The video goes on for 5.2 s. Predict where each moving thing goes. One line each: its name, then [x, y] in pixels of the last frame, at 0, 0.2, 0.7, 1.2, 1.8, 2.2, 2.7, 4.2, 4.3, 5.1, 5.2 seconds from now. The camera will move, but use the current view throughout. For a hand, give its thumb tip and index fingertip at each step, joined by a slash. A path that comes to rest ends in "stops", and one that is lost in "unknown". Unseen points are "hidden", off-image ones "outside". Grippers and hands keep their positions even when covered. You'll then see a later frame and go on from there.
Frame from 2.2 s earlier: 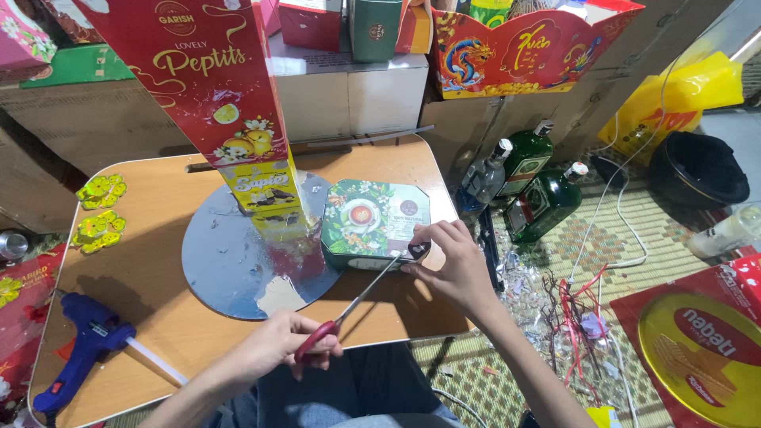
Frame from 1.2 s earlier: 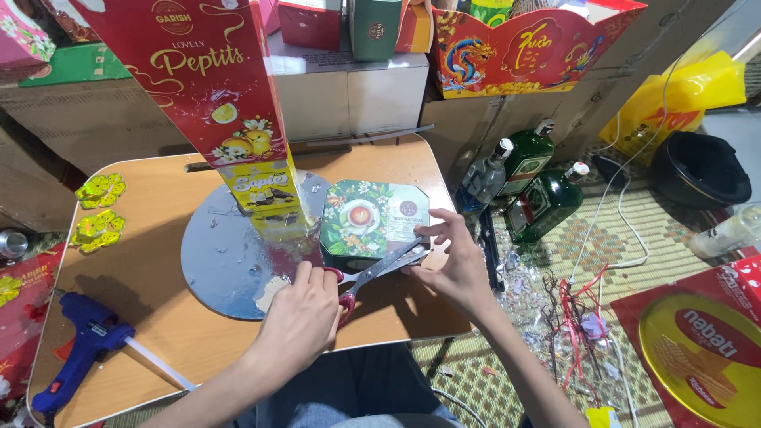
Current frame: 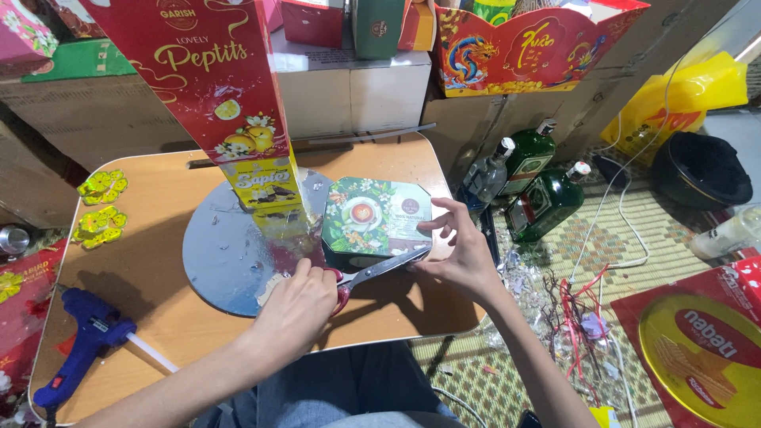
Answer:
red-handled scissors: [357, 278] [350, 264] [362, 273] [346, 273] [331, 275] [330, 276] [305, 270] [306, 273] [306, 273] [309, 273] [313, 278]
left hand: [323, 325]/[321, 287] [324, 289]/[313, 285] [323, 293]/[321, 282] [316, 297]/[304, 276] [290, 294]/[285, 279] [294, 297]/[283, 294] [274, 298]/[262, 297] [279, 300]/[267, 304] [278, 301]/[268, 305] [278, 300]/[268, 303] [282, 304]/[272, 299]
right hand: [416, 267]/[434, 202] [407, 278]/[430, 207] [405, 264]/[414, 222] [486, 234]/[481, 224] [530, 228]/[527, 219] [438, 259]/[427, 240] [397, 263]/[399, 237] [399, 260]/[408, 236] [400, 260]/[408, 236] [400, 254]/[395, 220] [398, 251]/[395, 221]

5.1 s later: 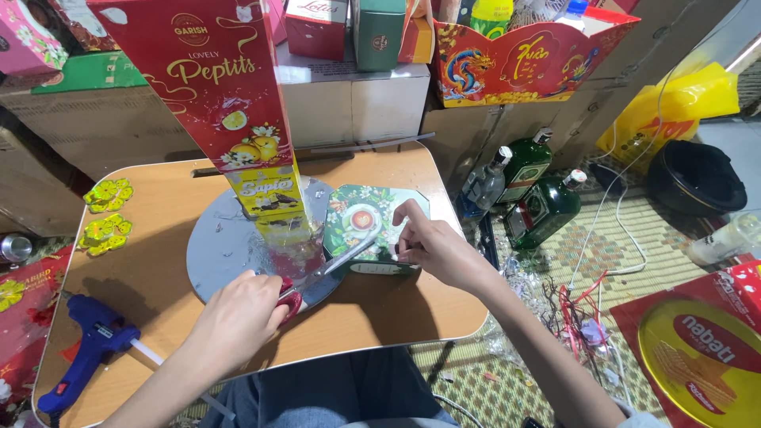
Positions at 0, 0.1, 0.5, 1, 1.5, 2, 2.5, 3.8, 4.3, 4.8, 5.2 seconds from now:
red-handled scissors: [313, 278] [316, 283] [332, 280] [335, 272] [335, 280] [325, 275] [319, 278] [231, 281] [181, 259] [193, 260] [217, 260]
left hand: [283, 305]/[272, 308] [286, 309]/[275, 304] [300, 302]/[285, 291] [302, 289]/[292, 285] [303, 300]/[291, 296] [293, 297]/[279, 290] [288, 302]/[275, 294] [215, 306]/[198, 317] [194, 283]/[146, 297] [173, 274]/[164, 279] [223, 272]/[199, 311]
right hand: [403, 259]/[399, 225] [401, 257]/[398, 226] [411, 248]/[402, 237] [410, 247]/[402, 241] [418, 251]/[403, 246] [458, 243]/[459, 233] [471, 237]/[466, 246] [447, 254]/[452, 233] [514, 263]/[510, 258] [492, 272]/[486, 260] [450, 267]/[444, 274]

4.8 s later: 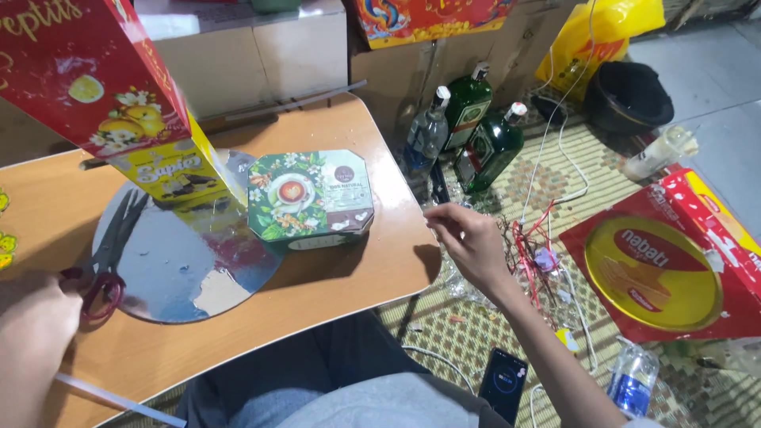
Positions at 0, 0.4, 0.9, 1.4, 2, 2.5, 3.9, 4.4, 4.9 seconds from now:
left hand: [82, 281]/[74, 287] [131, 271]/[111, 320] [303, 229]/[306, 189] [340, 234]/[344, 177] [336, 231]/[363, 188] [338, 225]/[345, 172] [325, 219]/[335, 185] [315, 214]/[336, 185] [329, 228]/[326, 228]
right hand: [432, 224]/[424, 213] [386, 227]/[379, 235] [354, 242]/[349, 238] [352, 240]/[361, 239] stops

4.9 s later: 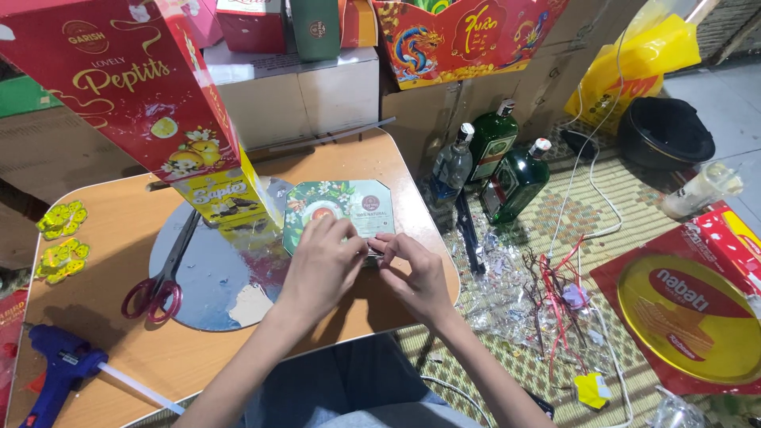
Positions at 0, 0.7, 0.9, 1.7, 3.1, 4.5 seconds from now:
left hand: [361, 252]/[358, 252] [367, 245]/[363, 240] [360, 243]/[357, 248] [372, 254]/[369, 249] [369, 243]/[356, 233] [338, 285]/[347, 231]
right hand: [377, 263]/[386, 266] [378, 266]/[383, 263] [379, 263]/[387, 265] [379, 265]/[385, 262] [378, 259]/[387, 278] [399, 246]/[395, 229]

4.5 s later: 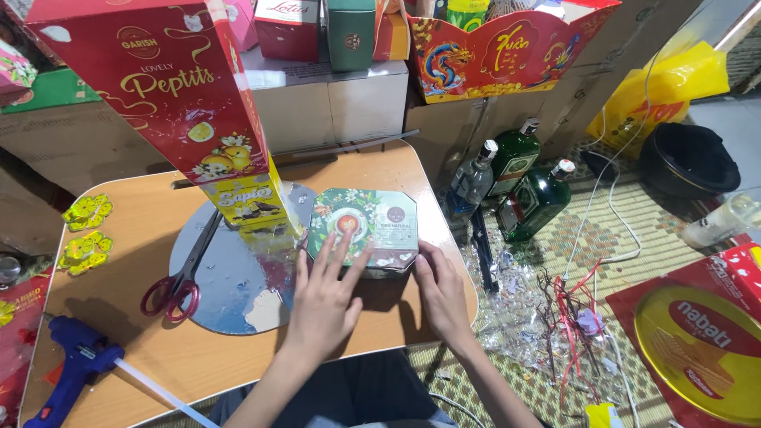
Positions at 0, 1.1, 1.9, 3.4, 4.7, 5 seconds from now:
green floral octagonal coffee box: [363, 232] [337, 269] [342, 280] [360, 256] [366, 247] [367, 246]
left hand: [355, 295]/[369, 243] [373, 344]/[384, 313] [295, 242]/[298, 222] [322, 262]/[304, 214] [318, 298]/[308, 286] [304, 276]/[281, 237]
right hand: [420, 261]/[415, 243] [377, 284]/[393, 234] [378, 305]/[399, 239] [391, 306]/[412, 238] [424, 275]/[425, 236] [425, 275]/[438, 230]

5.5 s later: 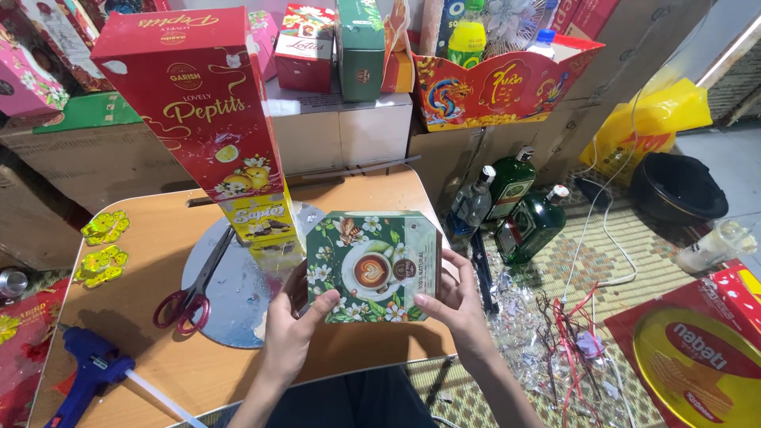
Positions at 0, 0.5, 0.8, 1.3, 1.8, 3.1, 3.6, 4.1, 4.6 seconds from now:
green floral octagonal coffee box: [373, 267] [378, 283] [378, 257] [375, 248] [357, 216] stops
green floral octagonal coffee box: [361, 52] [361, 52] [361, 52] [361, 52] [361, 52] outside [489, 177] [444, 219] [410, 214]
left hand: [336, 296]/[325, 266] [337, 308]/[310, 248] [335, 299]/[327, 269] [343, 311]/[329, 282] [362, 307]/[367, 293] unknown
right hand: [417, 304]/[437, 251] [424, 294]/[450, 244] [406, 294]/[433, 248] [422, 256]/[420, 264] [382, 154]/[412, 115] [441, 14]/outside [510, 200]/[533, 198] [482, 243]/[477, 229] [455, 223]/[454, 223]

